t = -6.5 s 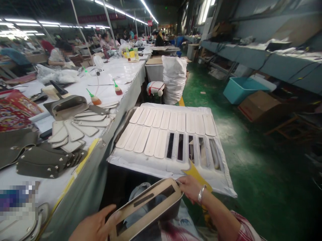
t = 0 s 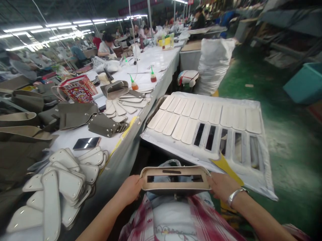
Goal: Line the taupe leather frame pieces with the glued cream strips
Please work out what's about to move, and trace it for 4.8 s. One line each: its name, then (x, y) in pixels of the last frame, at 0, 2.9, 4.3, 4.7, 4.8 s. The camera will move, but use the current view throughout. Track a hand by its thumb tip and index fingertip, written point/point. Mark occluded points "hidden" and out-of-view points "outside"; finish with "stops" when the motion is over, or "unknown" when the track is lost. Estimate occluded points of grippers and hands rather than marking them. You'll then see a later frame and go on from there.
cream lining strip: (190, 131) (197, 130) (210, 150) (207, 149) (205, 143)
right hand: (215, 189)/(209, 185) (197, 127)/(196, 131) (213, 151)/(208, 145) (209, 152)/(199, 141) (210, 147)/(203, 137)

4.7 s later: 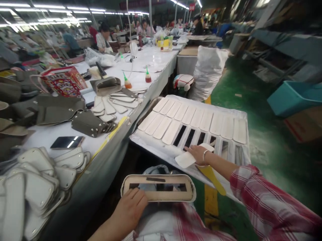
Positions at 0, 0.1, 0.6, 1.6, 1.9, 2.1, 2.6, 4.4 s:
taupe leather frame piece: (158, 188) (159, 188) (158, 190) (143, 201) (143, 197) (143, 196) (147, 193) (159, 193)
cream lining strip: (194, 155) (193, 149) (182, 158) (145, 190) (144, 192) (145, 188) (147, 189) (160, 189)
left hand: (144, 200)/(145, 205) (144, 201)/(145, 205) (143, 208)/(143, 209) (130, 214)/(139, 206) (130, 214)/(134, 210) (130, 212)/(131, 211) (126, 186)/(118, 190) (128, 187)/(119, 197)

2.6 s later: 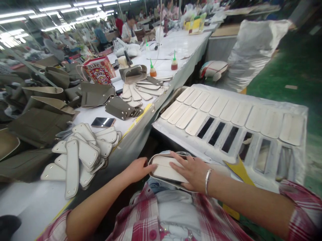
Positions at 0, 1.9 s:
taupe leather frame piece: (174, 174) (188, 176)
cream lining strip: (174, 170) (188, 173)
right hand: (183, 183)/(170, 163) (234, 171)/(226, 165)

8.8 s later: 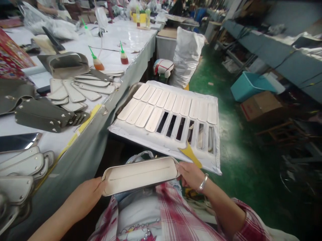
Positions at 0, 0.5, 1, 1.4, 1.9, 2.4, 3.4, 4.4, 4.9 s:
left hand: (106, 180)/(101, 193) (106, 180)/(102, 194) (108, 178)/(102, 194) (92, 174)/(103, 190) (104, 179)/(100, 190) (106, 176)/(101, 188) (105, 176)/(103, 186) (164, 189)/(165, 177) (167, 194)/(166, 174)
right hand: (177, 164)/(179, 175) (178, 167)/(180, 176) (176, 165)/(180, 174) (175, 167)/(180, 175) (180, 170)/(178, 172) (175, 165)/(177, 174) (176, 164)/(178, 174) (174, 165)/(179, 175) (170, 166)/(177, 171)

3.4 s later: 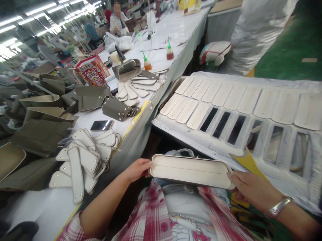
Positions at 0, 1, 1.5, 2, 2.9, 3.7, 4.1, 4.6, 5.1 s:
taupe leather frame piece: (191, 175) (183, 175) (183, 175) (187, 177) (190, 180) (188, 178) (187, 178) stops
cream lining strip: (191, 171) (181, 172) (181, 172) (187, 169) (192, 177) (192, 180) (188, 175) stops
left hand: (154, 162)/(151, 170) (213, 197)/(216, 184) (217, 203)/(217, 181) (149, 163)/(150, 154) (204, 166)/(211, 171) (197, 170)/(211, 168) (171, 165)/(188, 161) (156, 162)/(170, 158) (153, 164)/(163, 159)
right hand: (230, 173)/(233, 187) (229, 174)/(236, 189) (223, 173)/(232, 182) (222, 172)/(221, 166) (221, 166)/(216, 166) (216, 169)/(217, 168) (209, 165)/(202, 162) (182, 161)/(178, 162) (164, 159)/(161, 162)

